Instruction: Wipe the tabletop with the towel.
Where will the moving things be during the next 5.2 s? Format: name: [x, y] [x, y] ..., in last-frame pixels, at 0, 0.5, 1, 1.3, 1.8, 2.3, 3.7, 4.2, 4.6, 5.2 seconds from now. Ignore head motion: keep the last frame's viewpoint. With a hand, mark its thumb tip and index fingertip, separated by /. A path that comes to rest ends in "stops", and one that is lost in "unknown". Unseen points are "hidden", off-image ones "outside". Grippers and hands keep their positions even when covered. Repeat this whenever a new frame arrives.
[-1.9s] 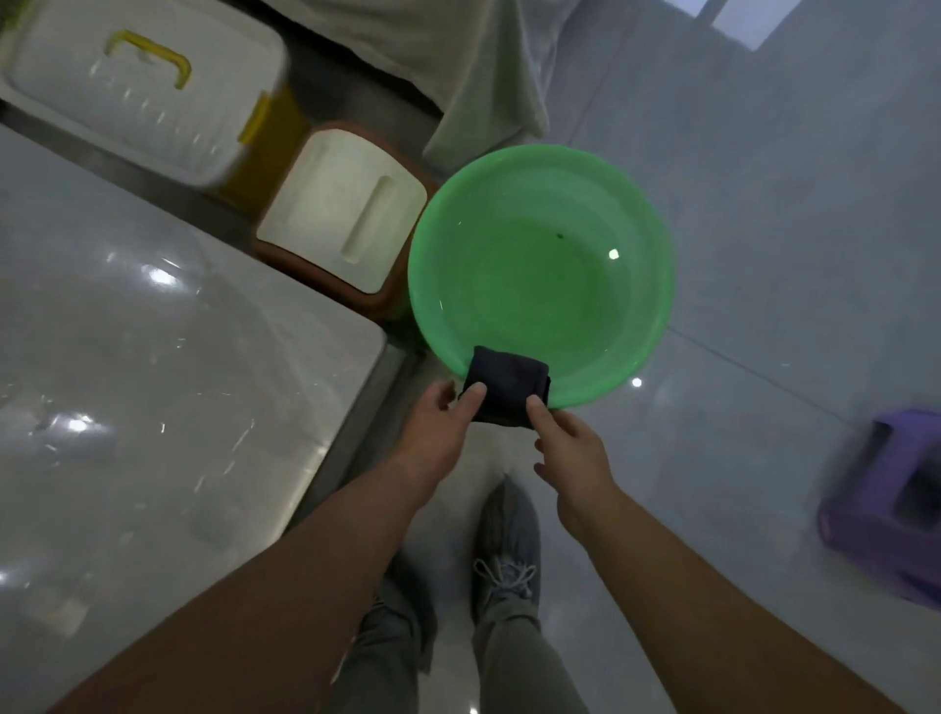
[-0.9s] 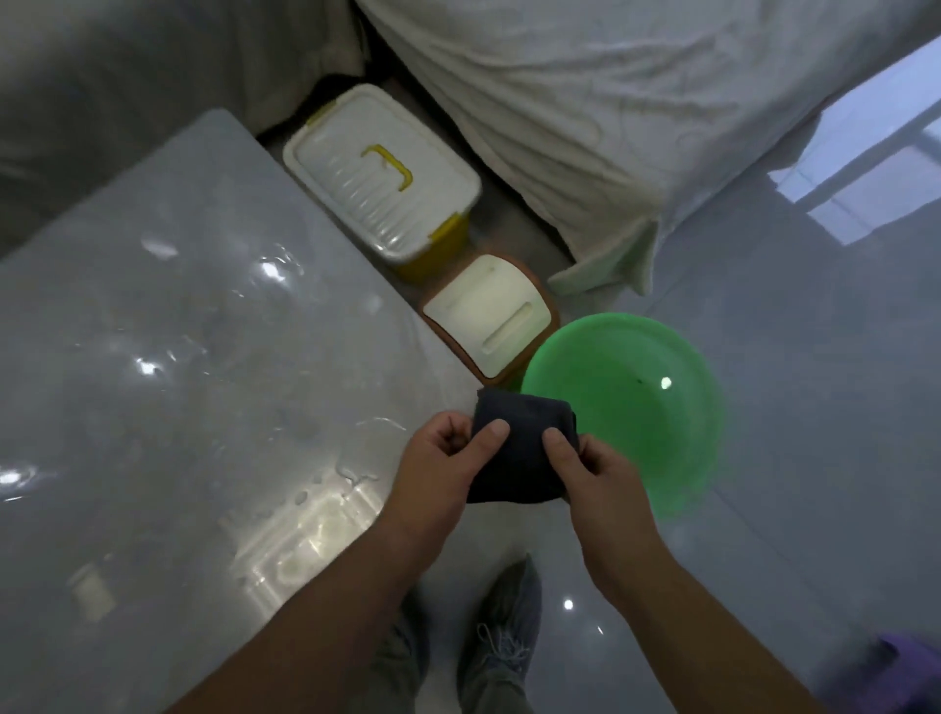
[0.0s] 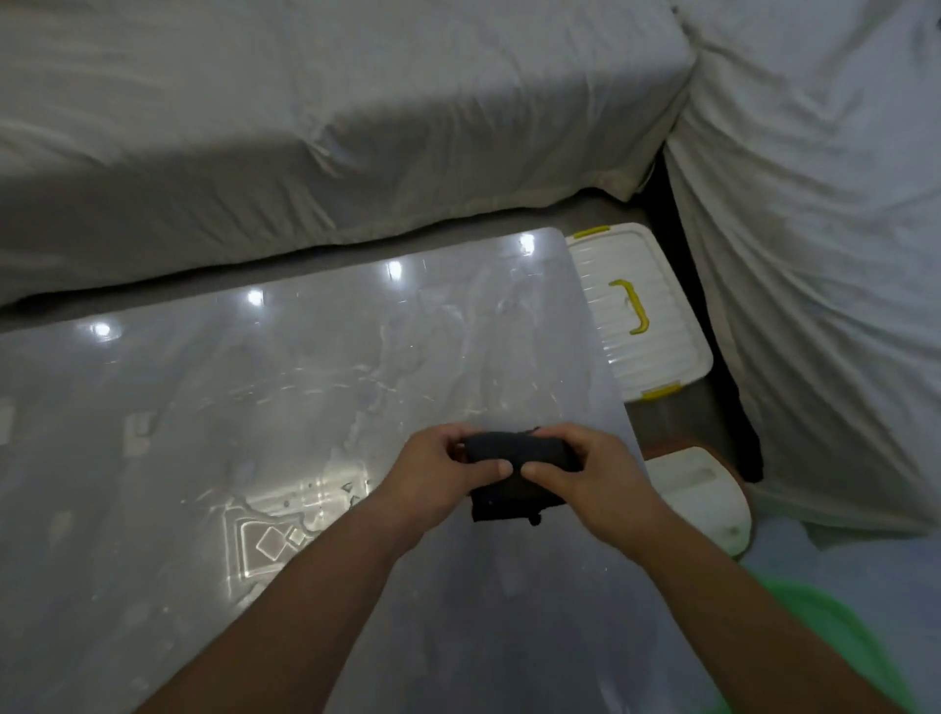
dark gray towel with yellow lining: [519, 474] [556, 341] [525, 294] [494, 316] [513, 351] [549, 356] [451, 393] [438, 364] [413, 343] [406, 324]
left hand: [507, 471]/[500, 446] [501, 326]/[508, 331] [447, 352]/[423, 331] [447, 361]/[423, 330] [471, 409]/[449, 376] [480, 422]/[455, 381] [407, 419]/[375, 375] [403, 416]/[375, 375] [382, 397]/[354, 359] [384, 394]/[347, 363]
right hand: [526, 468]/[525, 442] [573, 318]/[574, 313] [526, 319]/[512, 283] [500, 338]/[480, 304] [519, 371]/[496, 339] [561, 376]/[535, 342] [464, 412]/[437, 378] [452, 381]/[423, 352] [425, 360]/[396, 331] [420, 339]/[388, 314]

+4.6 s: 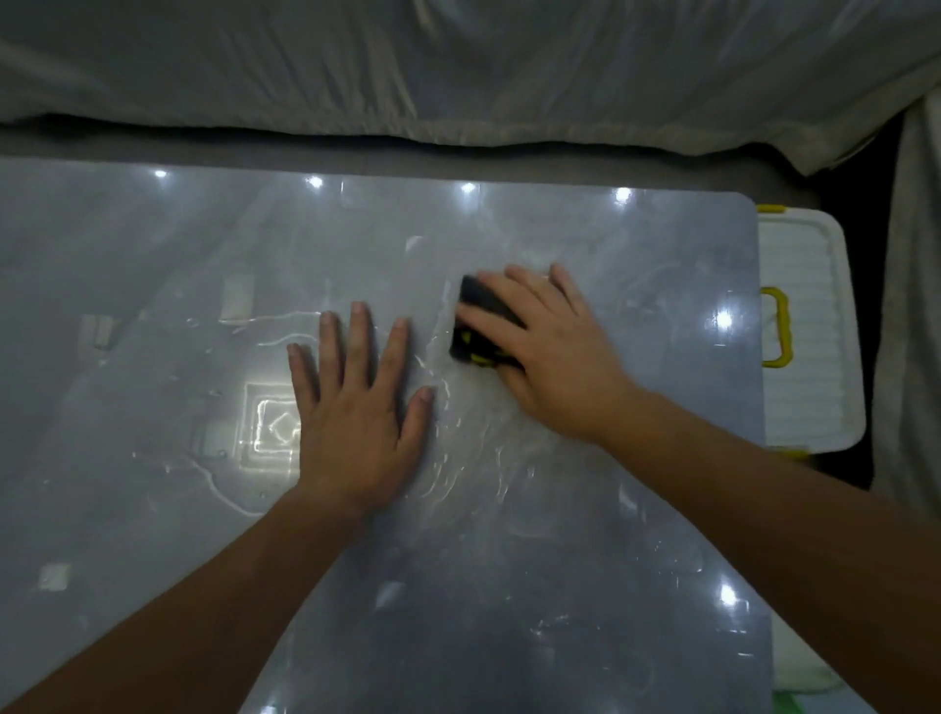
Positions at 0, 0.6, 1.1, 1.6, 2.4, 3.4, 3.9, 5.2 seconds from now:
dark gray towel with yellow lining: [487, 322] [484, 290] [545, 248] [577, 340] [525, 444] [580, 418] [635, 431] outside
left hand: [423, 389]/[397, 321] [426, 385]/[386, 322] [419, 393]/[384, 322] [410, 431]/[404, 369] [390, 532]/[382, 459] [378, 567]/[365, 485] [492, 602]/[479, 521] [518, 698]/[503, 603]
right hand: [496, 351]/[467, 297] [497, 316]/[462, 266] [553, 282]/[535, 222] [581, 380]/[574, 311] [533, 478]/[519, 415] [588, 456]/[583, 386] [636, 473]/[633, 403] outside/[624, 692]

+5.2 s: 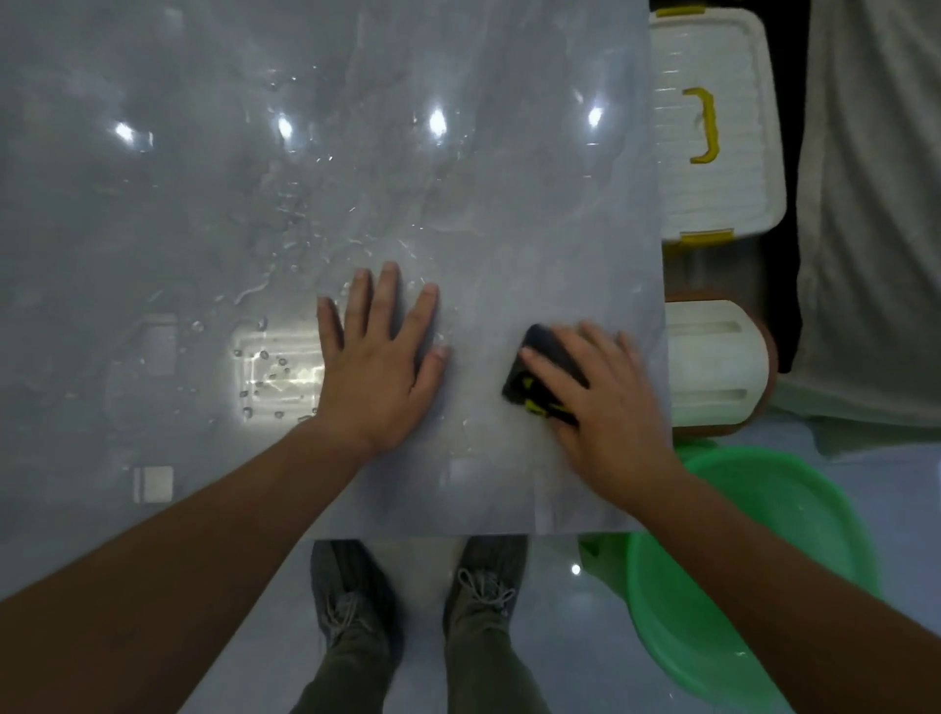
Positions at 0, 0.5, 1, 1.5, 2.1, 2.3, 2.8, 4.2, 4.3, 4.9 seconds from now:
dark gray towel with yellow lining: [541, 372] [419, 210] [426, 313] [460, 352] [429, 361] [406, 399] [465, 511] [397, 263] [391, 219] [340, 186]
left hand: [438, 343]/[425, 284] [328, 381]/[310, 319] [317, 379]/[305, 318] [319, 379]/[308, 318] [354, 348]/[345, 313] [345, 364]/[372, 360] [424, 492]/[417, 463] [249, 361]/[236, 302] [247, 343]/[231, 280] [225, 237]/[200, 167]
right hand: [550, 409]/[532, 345] [424, 245]/[419, 188] [434, 345]/[418, 288] [456, 385]/[461, 322] [471, 318]/[466, 308] [464, 358]/[433, 349] [509, 493]/[538, 451] [370, 295]/[365, 242] [355, 248]/[364, 194] [321, 224]/[322, 172]

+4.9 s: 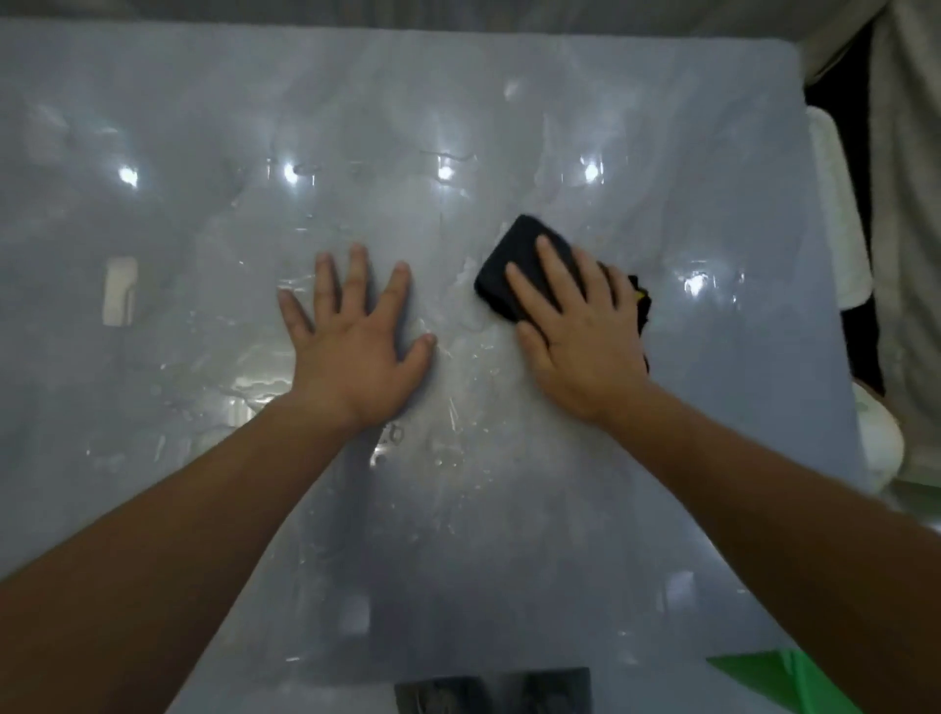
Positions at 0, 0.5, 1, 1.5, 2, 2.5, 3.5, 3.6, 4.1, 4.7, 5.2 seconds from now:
dark gray towel with yellow lining: [547, 280] [502, 192] [467, 113] [443, 71] [445, 173] [436, 206] [551, 196] [549, 177] [562, 253] [511, 385] [377, 337]
left hand: [430, 331]/[401, 259] [424, 304]/[393, 257] [411, 222]/[374, 172] [408, 235]/[375, 183] [364, 253]/[332, 201] [336, 268]/[310, 213] [358, 323]/[355, 268] [367, 330]/[365, 278] [397, 353]/[379, 289] [310, 379]/[295, 321] [254, 385]/[257, 327]
right hand: [526, 317]/[522, 264] [489, 233]/[476, 188] [458, 158]/[444, 120] [442, 109]/[422, 72] [441, 211]/[420, 172] [433, 241]/[407, 205] [539, 230]/[537, 184] [527, 214]/[532, 169] [543, 293]/[543, 245] [499, 429]/[491, 373] [384, 387]/[362, 343]

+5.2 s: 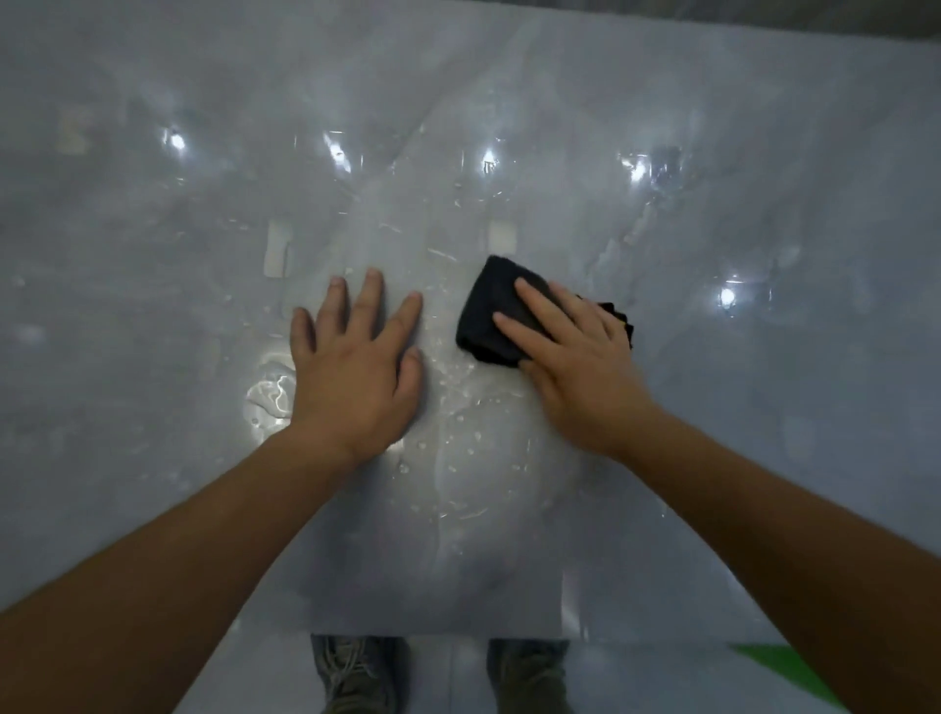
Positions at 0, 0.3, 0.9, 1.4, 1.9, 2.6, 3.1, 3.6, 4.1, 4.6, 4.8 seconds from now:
dark gray towel with yellow lining: [522, 314] [512, 234] [543, 318] [514, 424] [535, 437] [561, 408] [537, 428] [449, 470] [436, 389] [548, 312] [511, 221]
left hand: [410, 350]/[407, 294] [396, 358]/[396, 301] [386, 364]/[391, 313] [391, 398]/[397, 362] [525, 374]/[515, 374] [524, 372]/[492, 367] [414, 373]/[418, 378] [273, 429]/[282, 432] [255, 430]/[267, 375] [297, 365]/[304, 316] [329, 325]/[330, 280]
right hand: [526, 362]/[503, 319] [500, 276]/[499, 227] [516, 355]/[535, 302] [519, 423]/[538, 375] [544, 443]/[572, 452] [579, 436]/[593, 437] [511, 490]/[502, 420] [434, 496]/[432, 458] [406, 415]/[426, 351] [542, 330]/[566, 283] [490, 236]/[511, 191]

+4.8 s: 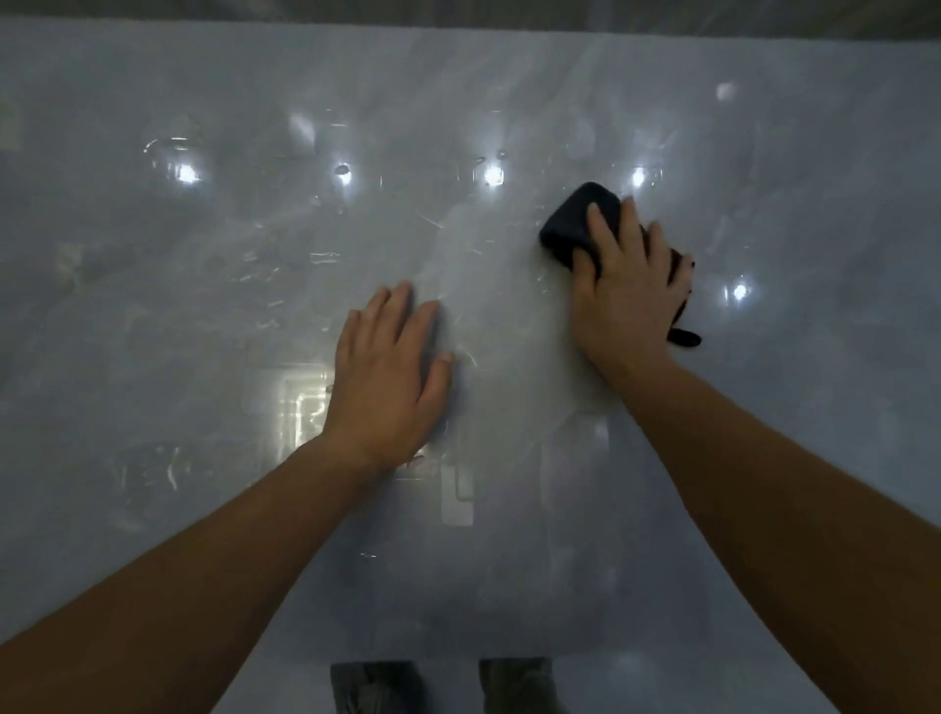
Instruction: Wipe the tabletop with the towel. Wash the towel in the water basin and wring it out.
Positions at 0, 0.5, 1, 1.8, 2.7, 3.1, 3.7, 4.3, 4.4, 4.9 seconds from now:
dark gray towel with yellow lining: [600, 238] [525, 301] [656, 324] [604, 419] [610, 455] [906, 573] outside outside outside outside
left hand: [442, 350]/[430, 306] [435, 314]/[430, 299] [445, 335]/[435, 314] [477, 389]/[457, 358] [587, 429]/[594, 409] [900, 453]/[838, 463] outside outside outside outside
right hand: [581, 254]/[596, 210] [497, 337]/[488, 283] [645, 354]/[644, 307] [579, 465]/[572, 399] [591, 471]/[615, 425] outside/[893, 502] outside outside outside outside

